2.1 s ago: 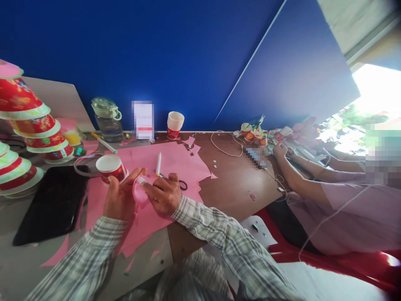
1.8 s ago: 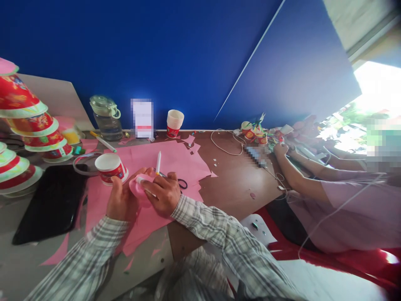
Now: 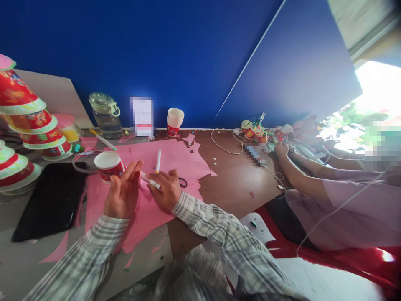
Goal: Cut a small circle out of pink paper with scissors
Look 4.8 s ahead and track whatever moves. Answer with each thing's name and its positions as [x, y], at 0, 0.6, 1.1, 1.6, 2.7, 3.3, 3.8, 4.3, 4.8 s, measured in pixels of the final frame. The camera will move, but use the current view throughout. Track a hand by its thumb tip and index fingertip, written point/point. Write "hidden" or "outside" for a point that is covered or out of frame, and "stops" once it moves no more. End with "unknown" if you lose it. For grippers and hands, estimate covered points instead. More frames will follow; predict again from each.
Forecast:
small pink paper circle: [142, 181] [143, 179] [134, 185] [139, 183] [139, 185] [141, 176] [141, 178] stops
white glue stick: [151, 181] [148, 184] [140, 186] [147, 184] [147, 186] [147, 177] [150, 178] [170, 162] [173, 159]
left hand: [113, 176]/[136, 163] [116, 176]/[142, 168] [109, 173]/[140, 167] [116, 175]/[141, 166] [116, 174]/[141, 166] [144, 179]/[144, 168] unknown
right hand: [147, 185]/[146, 175] [145, 185]/[143, 177] [146, 190]/[138, 181] [146, 187]/[144, 178] [146, 187]/[140, 176] [149, 183]/[144, 171] [150, 180]/[145, 170] [168, 166]/[168, 155] [175, 161]/[173, 154]

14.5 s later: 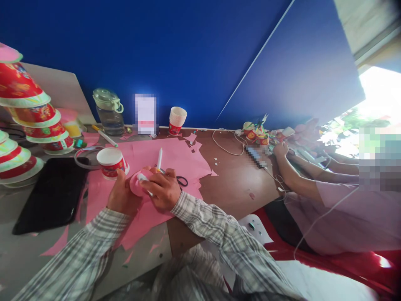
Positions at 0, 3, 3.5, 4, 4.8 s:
white glue stick: [146, 184] [151, 182] [146, 183] [150, 182] [155, 176]
left hand: [119, 170]/[145, 165] [120, 171]/[143, 166] [122, 170]/[145, 167] [120, 170]/[142, 167] [133, 170]/[141, 166]
right hand: [148, 187]/[142, 182] [147, 184]/[148, 176] [146, 186]/[141, 181] [146, 184]/[147, 178] [154, 179]/[153, 170]

